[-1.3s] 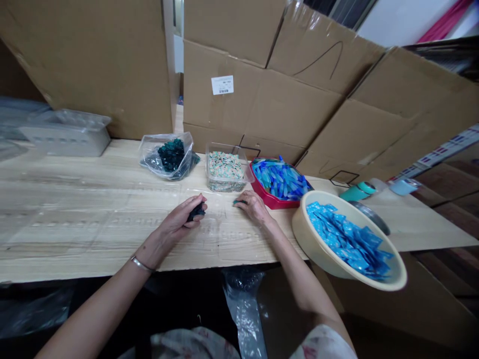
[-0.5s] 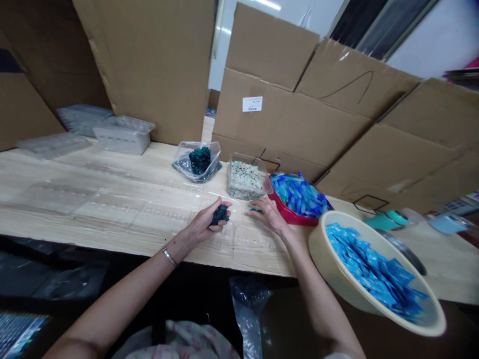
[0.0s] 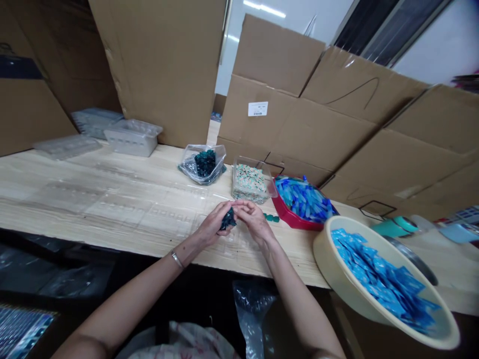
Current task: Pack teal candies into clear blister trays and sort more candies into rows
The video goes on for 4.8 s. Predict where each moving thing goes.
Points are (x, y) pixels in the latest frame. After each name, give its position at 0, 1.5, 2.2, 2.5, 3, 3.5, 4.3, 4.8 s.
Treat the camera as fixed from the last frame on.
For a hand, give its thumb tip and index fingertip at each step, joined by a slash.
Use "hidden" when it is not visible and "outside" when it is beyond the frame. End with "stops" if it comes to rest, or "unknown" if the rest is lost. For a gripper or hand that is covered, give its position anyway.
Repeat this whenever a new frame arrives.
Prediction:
handful of teal candies: (228, 218) (226, 213) (224, 213) (225, 219) (215, 220) (215, 216) (219, 221) (223, 219)
teal candy: hidden (235, 212) (233, 212) (235, 216) (255, 213) stops
left hand: (230, 203)/(237, 205) (234, 214)/(236, 212) (233, 211)/(234, 213) (237, 216)/(234, 219) (228, 212)/(224, 219) (220, 203)/(224, 210) (227, 210)/(230, 214) (225, 206)/(230, 212)
right hand: (237, 208)/(237, 203) (240, 211)/(238, 213) (240, 214)/(237, 210) (240, 220)/(236, 214) (255, 210)/(251, 210) (249, 213)/(248, 213) (250, 214)/(249, 212) (251, 217)/(250, 211)

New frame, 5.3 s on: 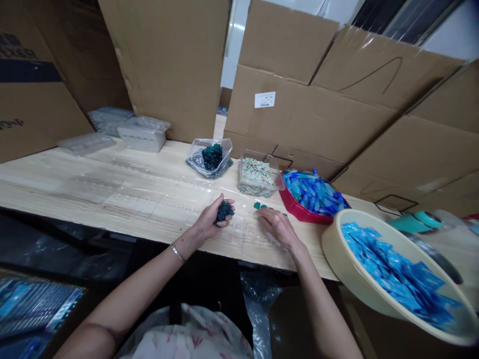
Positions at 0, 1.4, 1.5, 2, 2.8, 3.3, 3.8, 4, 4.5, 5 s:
handful of teal candies: (224, 210) (225, 201) (225, 201) (225, 200) (229, 201) (215, 200) (214, 205) (213, 207) (223, 206) (222, 206)
teal candy: hidden (235, 197) (235, 198) (234, 197) (237, 201) (247, 198) (244, 200) (246, 200) (245, 200) hidden
left hand: (225, 195)/(232, 201) (237, 200)/(235, 199) (237, 201)/(236, 199) (233, 200)/(233, 197) (233, 203)/(236, 200) (225, 200)/(223, 201) (219, 194)/(223, 200) (219, 195)/(223, 200) (230, 196)/(232, 202) (230, 196)/(233, 199)
right hand: (259, 216)/(254, 214) (240, 196)/(239, 196) (240, 196)/(240, 196) (238, 202)/(234, 196) (240, 199)/(237, 196) (247, 199)/(246, 197) (244, 203)/(241, 200) (245, 202)/(243, 198) (246, 203)/(243, 199) (232, 198)/(234, 195)

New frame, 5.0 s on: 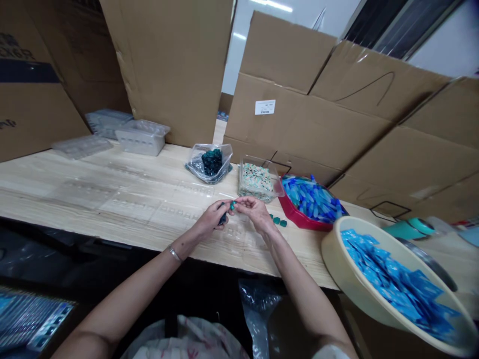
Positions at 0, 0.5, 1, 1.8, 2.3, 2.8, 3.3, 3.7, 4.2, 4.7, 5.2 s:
handful of teal candies: (222, 213) (220, 210) (221, 209) (213, 207) (211, 209) (212, 210) (220, 206) (213, 207) (216, 205) (215, 207) (213, 193)
teal candy: (233, 205) (231, 204) (230, 207) (243, 198) (239, 205) (237, 205) (237, 205) hidden hidden hidden hidden
left hand: (231, 204)/(234, 206) (229, 204)/(229, 206) (227, 209)/(230, 207) (225, 207)/(223, 210) (221, 208)/(220, 212) (221, 209)/(220, 212) (227, 207)/(226, 209) (216, 190)/(224, 197) (215, 189)/(225, 200) (222, 195)/(222, 196) (222, 191)/(218, 192)
right hand: (233, 206)/(234, 202) (235, 208)/(235, 200) (234, 209)/(234, 202) (244, 200)/(240, 197) (239, 203)/(238, 203) (237, 205)/(237, 204) (236, 207)/(235, 207) (220, 207)/(219, 202) (223, 198)/(222, 200) (230, 193)/(229, 196) (230, 199)/(226, 200)

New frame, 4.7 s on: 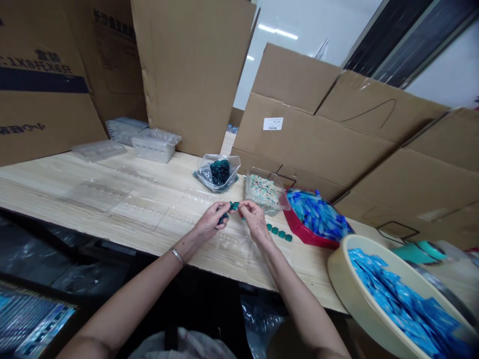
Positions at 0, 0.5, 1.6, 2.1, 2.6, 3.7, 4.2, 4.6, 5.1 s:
handful of teal candies: (224, 216) (222, 203) (231, 208) (231, 210) (232, 213) (231, 209) (229, 208) (221, 212) (216, 213)
teal candy: (235, 205) (232, 206) (239, 202) (238, 205) (240, 207) (241, 207) (239, 208) (242, 208) (234, 224)
left hand: (231, 205)/(231, 206) (231, 201)/(226, 202) (240, 199)/(237, 201) (240, 200)/(235, 204) (240, 201)/(236, 206) (240, 211)/(236, 207) (235, 209)/(235, 209) (228, 212)/(228, 212) (222, 213)/(223, 214)
right hand: (238, 204)/(237, 206) (239, 210)/(235, 211) (243, 205)/(238, 199) (244, 209)/(240, 203) (245, 210)/(242, 203) (243, 209)/(244, 203) (242, 205)/(237, 203) (245, 208)/(243, 207) (236, 220)/(230, 217)

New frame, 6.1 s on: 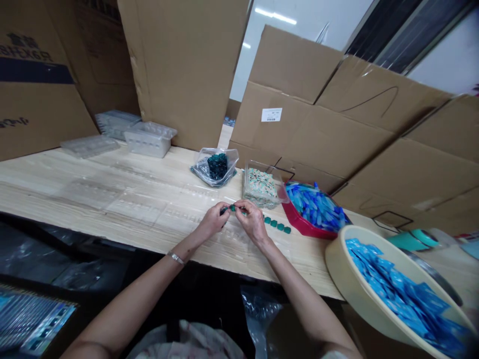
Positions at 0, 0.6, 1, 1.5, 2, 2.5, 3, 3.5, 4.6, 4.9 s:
handful of teal candies: (223, 210) (225, 209) (223, 211) (218, 216) (219, 211) (215, 205) (215, 207) (214, 206) (217, 207) (217, 208)
left hand: (231, 210)/(232, 210) (230, 210)/(232, 210) (227, 211)/(228, 212) (225, 202)/(226, 207) (223, 197)/(227, 205) (227, 203)/(226, 200) (228, 203)/(226, 205) (226, 203)/(226, 202) (228, 206)/(226, 205) (225, 208)/(225, 206)
right hand: (237, 209)/(232, 208) (236, 206)/(233, 204) (241, 204)/(238, 203) (237, 208)/(234, 210) (224, 207)/(225, 201) (232, 204)/(232, 196) (234, 206)/(235, 198) (233, 204)/(233, 197) (232, 208)/(227, 204) (232, 208)/(229, 202)

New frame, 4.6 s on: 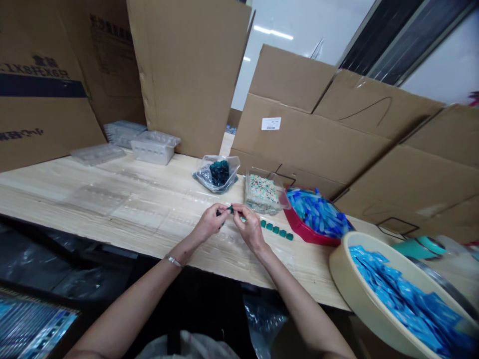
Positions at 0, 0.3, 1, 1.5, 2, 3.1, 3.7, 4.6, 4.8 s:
handful of teal candies: (219, 212) (219, 213) hidden hidden (211, 215) (210, 221) hidden hidden hidden
left hand: (230, 211)/(229, 210) (227, 213)/(227, 212) (227, 213)/(230, 211) (222, 212)/(222, 211) (215, 200)/(219, 206) (221, 211)/(221, 217) (222, 212)/(225, 215) (223, 208)/(225, 211) (223, 207)/(225, 206)

